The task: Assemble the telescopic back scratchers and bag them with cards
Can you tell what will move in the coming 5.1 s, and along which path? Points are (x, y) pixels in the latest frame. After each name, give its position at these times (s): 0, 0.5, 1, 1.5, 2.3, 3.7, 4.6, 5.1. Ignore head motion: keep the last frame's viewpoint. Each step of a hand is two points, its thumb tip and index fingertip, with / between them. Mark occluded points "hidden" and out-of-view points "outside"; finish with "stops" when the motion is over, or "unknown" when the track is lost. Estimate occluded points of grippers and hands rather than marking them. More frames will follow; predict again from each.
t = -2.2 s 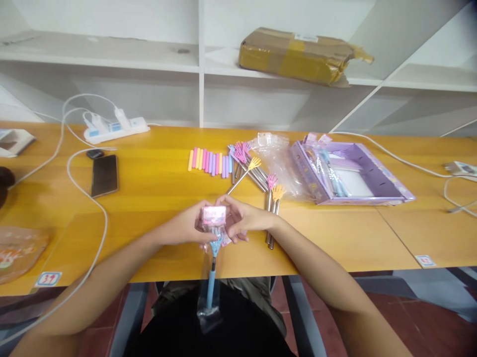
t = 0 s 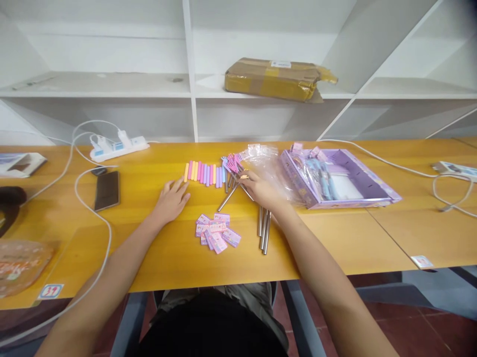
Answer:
telescopic rod with yellow claw: (233, 191) (237, 196) (239, 192) (235, 183) (230, 185) (220, 186) (214, 193) (212, 196)
yellow handle sleeve: (186, 173) (183, 173) (175, 180) (198, 196) (195, 197) (182, 199) (184, 203) (183, 204)
left hand: (188, 194)/(189, 183) (181, 187)/(182, 179) (171, 186)/(170, 184) (192, 200)/(195, 202) (191, 201)/(197, 196) (187, 199)/(188, 198) (189, 204)/(191, 203) (188, 206)/(191, 204)
right hand: (245, 186)/(234, 183) (246, 186)/(239, 189) (252, 183)/(244, 182) (254, 183)/(242, 179) (250, 186)/(239, 180) (247, 182)/(245, 182) (238, 191)/(235, 188) (234, 195)/(233, 192)

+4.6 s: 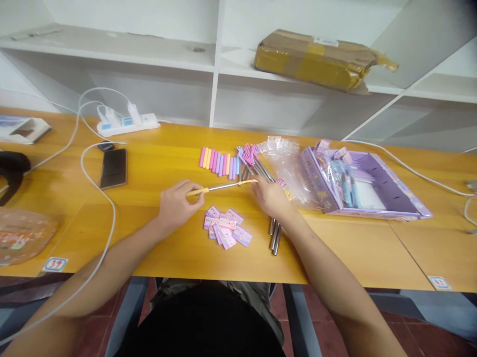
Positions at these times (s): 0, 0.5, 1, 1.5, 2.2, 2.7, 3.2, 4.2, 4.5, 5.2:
telescopic rod with yellow claw: (233, 184) (231, 187) (229, 190) (228, 192) (228, 204) (261, 230) (257, 236) (226, 241) (224, 248) (258, 237)
yellow handle sleeve: (198, 191) (198, 193) (198, 194) (200, 197) (162, 210) (134, 219) (148, 225) (204, 240) (187, 236) (146, 226)
left hand: (200, 192)/(202, 191) (200, 194)/(203, 192) (201, 196)/(205, 194) (203, 197)/(206, 196) (207, 211)/(207, 211) (123, 213)/(130, 215) (151, 229)/(146, 230) (208, 247)/(208, 239) (209, 249)/(211, 243) (149, 232)/(150, 223)
right hand: (253, 184)/(250, 180) (248, 188)/(246, 184) (246, 191)/(245, 186) (245, 193)/(243, 187) (242, 204)/(238, 204) (387, 233)/(365, 227) (350, 246)/(343, 237) (241, 245)/(237, 237) (243, 255)/(234, 247) (361, 248)/(350, 244)

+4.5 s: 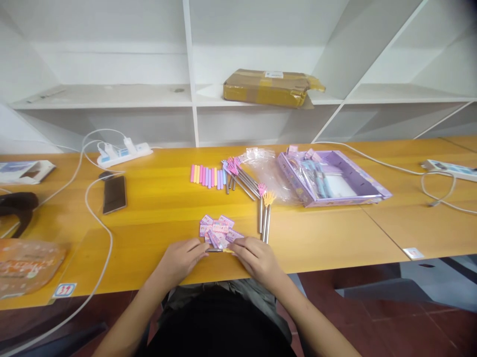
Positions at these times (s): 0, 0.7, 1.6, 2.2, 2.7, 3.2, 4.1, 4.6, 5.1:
telescopic rod with yellow claw: (220, 250) (249, 236) (259, 230) (225, 246) (224, 249) (249, 234) (250, 237) (230, 236) (217, 191)
yellow handle sleeve: (186, 245) (149, 241) (164, 239) (203, 250) (175, 246) (147, 242) (149, 243) (207, 240) (196, 199)
left hand: (206, 253)/(209, 249) (153, 245)/(152, 238) (163, 243)/(169, 238) (201, 253)/(203, 248) (204, 256)/(207, 251) (138, 243)/(148, 238) (148, 245)/(152, 240) (203, 245)/(205, 238) (197, 202)/(199, 198)
right hand: (237, 253)/(228, 247) (338, 233)/(332, 232) unknown

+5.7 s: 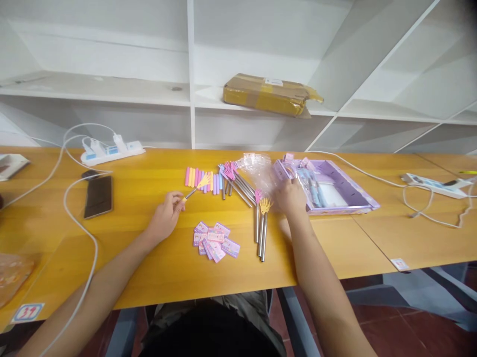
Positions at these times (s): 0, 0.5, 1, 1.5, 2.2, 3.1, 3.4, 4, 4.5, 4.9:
telescopic rod with yellow claw: (197, 188) (199, 189) (204, 190) (227, 197) (210, 208) (205, 214) (194, 204) (171, 201) (165, 201) (162, 193)
yellow handle sleeve: (183, 200) (185, 202) hidden hidden hidden hidden (215, 213) (204, 215) (202, 216) (191, 218)
clear plastic sleeve bag: (277, 186) (283, 168) (177, 194) (190, 205) (175, 202) (182, 203) (169, 197) (148, 191) (149, 194) (166, 196)
left hand: (183, 201)/(181, 197) (185, 204)/(186, 200) (200, 218)/(200, 223) (209, 234)/(204, 240) (172, 200)/(171, 204) (193, 212)/(191, 208) (177, 199)/(175, 198) (185, 205)/(184, 207) (188, 208)/(189, 209) (205, 227)/(206, 225)
right hand: (281, 188)/(283, 185) (288, 180)/(284, 178) (212, 232)/(203, 227) (219, 204)/(216, 208) (222, 212)/(215, 213) (215, 220)/(214, 224) (218, 217)/(227, 227) (212, 223)/(210, 217) (213, 224)/(218, 219) (206, 233)/(209, 223)

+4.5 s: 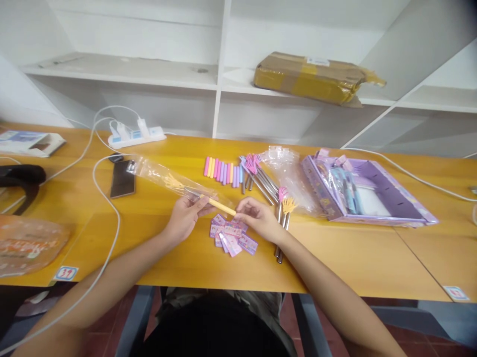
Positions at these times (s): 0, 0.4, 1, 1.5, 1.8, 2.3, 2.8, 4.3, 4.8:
telescopic rod with yellow claw: (185, 187) (183, 179) (184, 175) (200, 177) (194, 183) (199, 184) (201, 182) (223, 264) (221, 263)
yellow handle sleeve: (222, 207) (210, 208) (205, 199) (220, 214) (219, 214) (219, 216) (222, 219) (219, 315) (219, 314)
clear plastic sleeve bag: (170, 179) (186, 183) (190, 184) (203, 184) (198, 188) (201, 187) (203, 187) (222, 282) (222, 282)
left hand: (209, 197)/(208, 199) (224, 219)/(225, 217) (219, 210)/(219, 209) (228, 228)/(228, 229) (230, 228)/(228, 230) (230, 234)/(230, 230) (230, 230)/(226, 234) (226, 227)/(227, 223) (223, 215)/(222, 220)
right hand: (234, 217)/(238, 212) (225, 225)/(228, 215) (234, 225)/(229, 221) (230, 226)/(230, 223) (231, 223)/(233, 211) (226, 229)/(238, 232) (230, 222)/(237, 231) (236, 234)/(239, 222) (241, 214)/(244, 212)

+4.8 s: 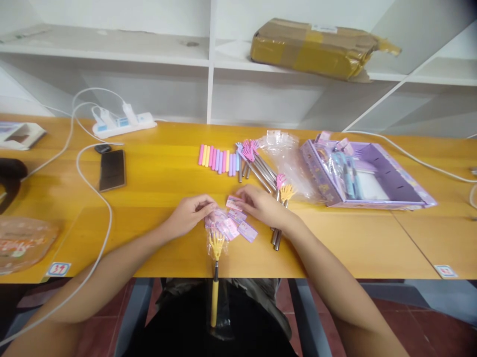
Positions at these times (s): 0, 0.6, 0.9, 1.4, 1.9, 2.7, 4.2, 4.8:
pink and purple label card: (247, 232) (247, 232) (247, 232) (244, 231) (245, 228) (242, 196) (227, 211) (227, 219)
left hand: (217, 206)/(217, 211) (217, 208)/(221, 209) (217, 205)/(215, 210) (216, 205)/(216, 204) (217, 211)/(218, 211) (221, 218)/(230, 208) (213, 213)/(230, 203) (214, 214)/(230, 203)
right hand: (237, 204)/(240, 201) (247, 236)/(250, 223) (248, 236)/(244, 230) (248, 242)/(243, 228) (247, 238)/(247, 223) (239, 201)/(240, 191) (238, 213)/(229, 209) (240, 215)/(229, 214)

